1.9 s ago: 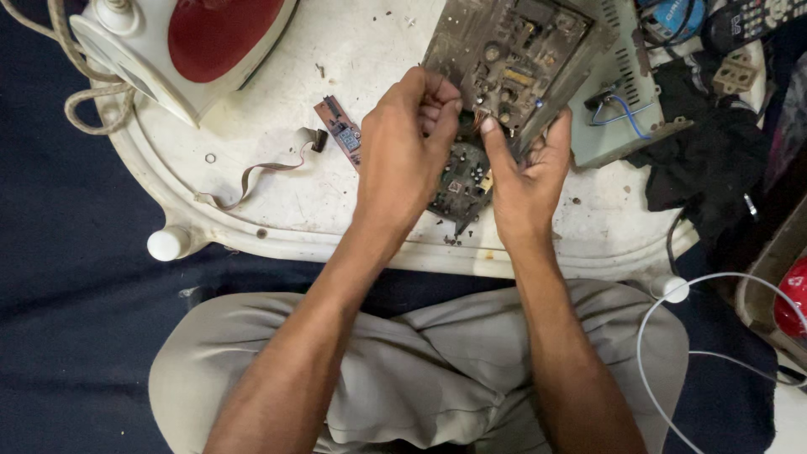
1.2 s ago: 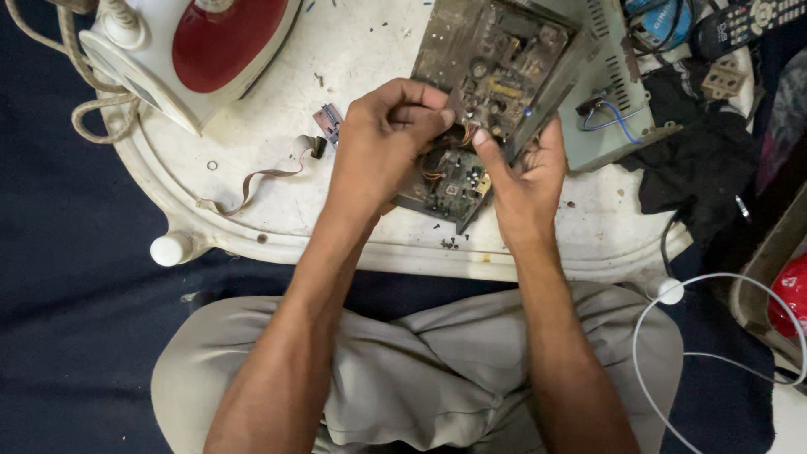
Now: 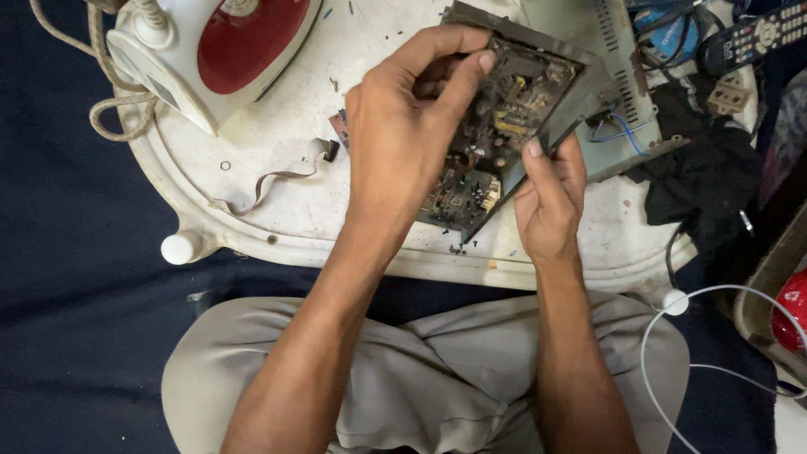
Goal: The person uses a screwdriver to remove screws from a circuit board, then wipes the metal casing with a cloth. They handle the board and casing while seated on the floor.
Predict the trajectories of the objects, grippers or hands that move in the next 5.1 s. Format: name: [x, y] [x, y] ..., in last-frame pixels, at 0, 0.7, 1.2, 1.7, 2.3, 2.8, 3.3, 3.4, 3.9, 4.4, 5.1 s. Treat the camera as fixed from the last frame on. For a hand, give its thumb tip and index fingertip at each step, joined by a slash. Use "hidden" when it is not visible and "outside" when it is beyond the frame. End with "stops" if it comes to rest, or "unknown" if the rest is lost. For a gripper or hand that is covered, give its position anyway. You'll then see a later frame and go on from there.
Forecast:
dark metal chassis tray: [507, 120] [502, 124] [514, 128] [528, 130] [537, 139] [536, 140] [536, 137] [537, 137] [540, 123] [506, 115] [502, 123]
brown circuit board with yellow components: [514, 98] [517, 107] [539, 120] [542, 145] [561, 151] [561, 151] [554, 152] [552, 152] [492, 128] [403, 94] [399, 153]
left hand: [480, 60]/[477, 36] [488, 51]/[487, 41] [496, 92]/[486, 68] [502, 104]/[503, 82] [516, 114]/[522, 96] [516, 115]/[519, 101] [505, 122]/[512, 99] [507, 112]/[513, 82] [436, 77]/[444, 53] [340, 92]/[340, 74] [368, 182]/[338, 139]
right hand: [532, 148]/[534, 102] [530, 153]/[533, 106] [541, 153]/[540, 107] [586, 147]/[584, 94] [597, 139]/[586, 109] [598, 135]/[589, 109] [603, 144]/[597, 107] [596, 154]/[585, 109] [614, 136]/[596, 98] [500, 150]/[575, 75] [562, 130]/[560, 97]

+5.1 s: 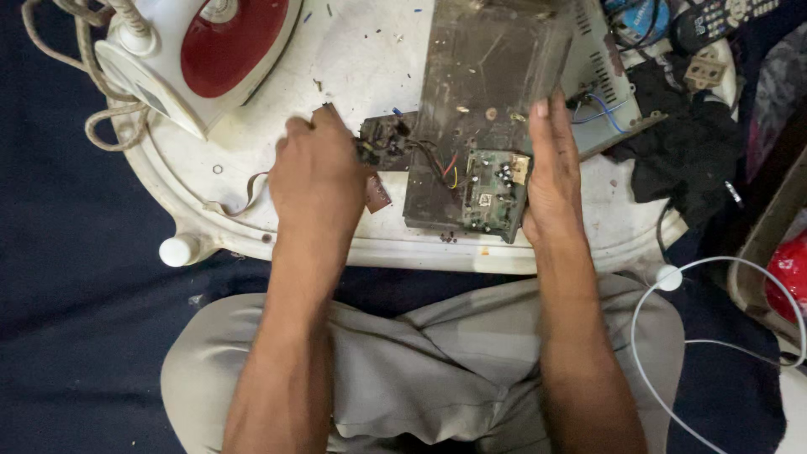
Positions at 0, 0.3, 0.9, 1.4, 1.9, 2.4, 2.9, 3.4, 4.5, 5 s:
dark metal chassis tray: [485, 107] [485, 101] [482, 106] [462, 102] [467, 97] [473, 108] [468, 108] [445, 86] [431, 71] [431, 70]
brown circuit board with yellow components: [382, 139] [358, 112] stops
left hand: [357, 172]/[326, 131] [480, 189]/[479, 132] [459, 165]/[462, 147] [493, 179]/[498, 139] [485, 169]/[482, 127] [475, 150]/[466, 115] [473, 155]/[455, 123] [465, 121]/[448, 95] [461, 121]/[439, 110] [471, 124]/[444, 118]
right hand: [542, 109]/[542, 78] [538, 107]/[526, 80] [535, 102]/[515, 84] [527, 109]/[500, 82] [513, 118]/[504, 67] [512, 114]/[501, 62] [524, 110]/[496, 66] [493, 137]/[512, 117] [490, 142]/[508, 129] [497, 150]/[514, 130]

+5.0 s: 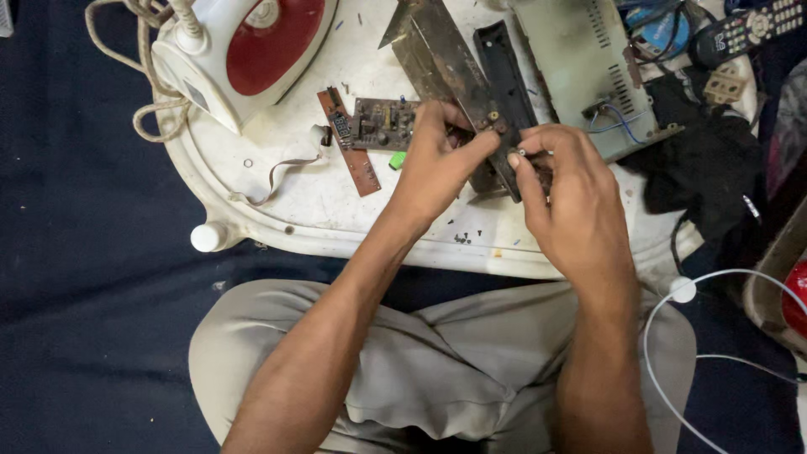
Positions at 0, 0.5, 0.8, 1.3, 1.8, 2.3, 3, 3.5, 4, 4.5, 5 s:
dark metal chassis tray: [456, 86] [455, 88] [447, 89] [444, 89] [443, 82] [439, 81] [424, 91] [415, 83] [397, 82] [395, 87] [389, 90]
left hand: [491, 137]/[465, 130] [486, 152]/[456, 131] [474, 150]/[460, 134] [476, 148]/[449, 130] [479, 165]/[504, 137] [493, 178]/[499, 150] [492, 176]/[511, 138] [492, 154]/[494, 136] [489, 128]/[490, 112] [488, 139]/[492, 113] [476, 142]/[484, 116]
right hand: [517, 161]/[534, 143] [518, 171]/[528, 149] [504, 183]/[518, 156] [504, 172]/[514, 154] [476, 214]/[514, 144] [482, 212]/[507, 147] [483, 203]/[506, 140] [495, 199]/[528, 139] [454, 198]/[446, 167] [475, 173]/[467, 154] [492, 163]/[472, 149]

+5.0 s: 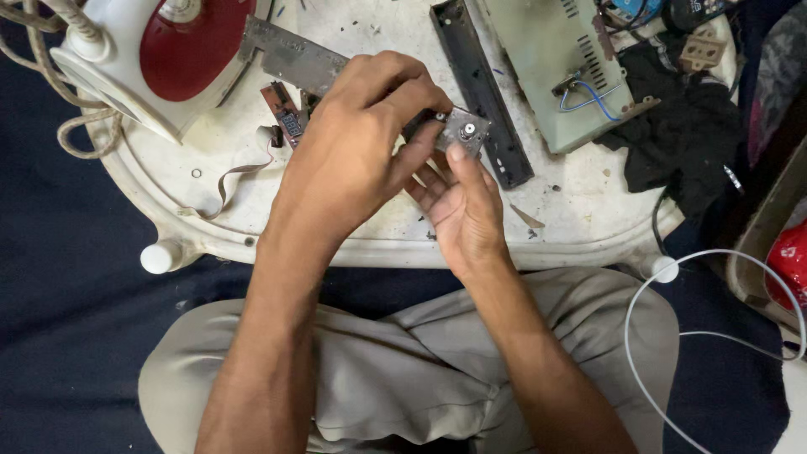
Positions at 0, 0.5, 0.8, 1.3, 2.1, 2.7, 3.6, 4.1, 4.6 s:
left hand: [434, 132]/[440, 102] [438, 123]/[431, 87] [436, 125]/[427, 85] [434, 134]/[433, 99] [430, 139]/[436, 103] [440, 131]/[427, 101] [445, 121]/[430, 89] [454, 118]/[425, 99] [457, 122]/[412, 96]
right hand: [459, 151]/[439, 134] [480, 149]/[440, 129] [492, 144]/[437, 127] [490, 146]/[442, 129] [491, 143]/[442, 128] [493, 144]/[440, 127] [499, 138]/[439, 126] [499, 139]/[443, 123] [496, 144]/[438, 115]

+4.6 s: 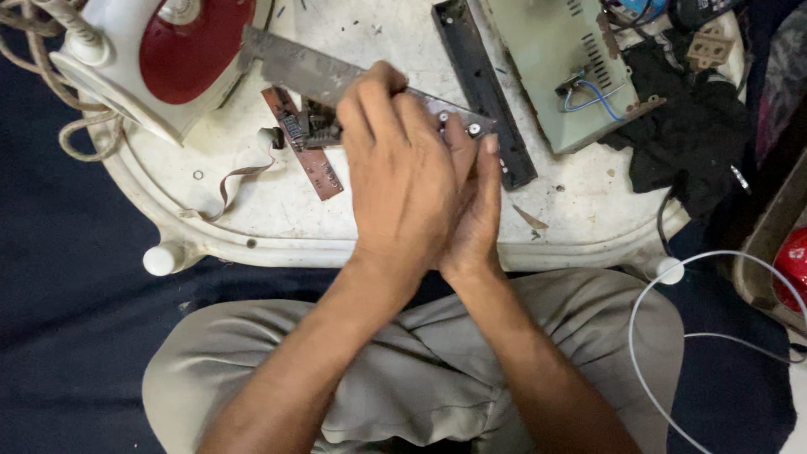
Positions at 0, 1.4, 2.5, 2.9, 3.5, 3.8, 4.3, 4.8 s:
dark metal chassis tray: [338, 81] [323, 67] [320, 64] [331, 68] [326, 65] [333, 67] stops
left hand: [457, 125]/[412, 100] [440, 132]/[436, 102] [448, 132]/[444, 100] [462, 124]/[429, 103] [456, 129]/[440, 107] [471, 119]/[434, 98] [472, 115]/[444, 102] [472, 111]/[440, 100]
right hand: [497, 147]/[439, 118] [502, 145]/[445, 128] [503, 145]/[451, 123] [504, 142]/[449, 112] [505, 141]/[454, 124] [509, 144]/[462, 113] [510, 145]/[454, 123] [512, 140]/[451, 128]

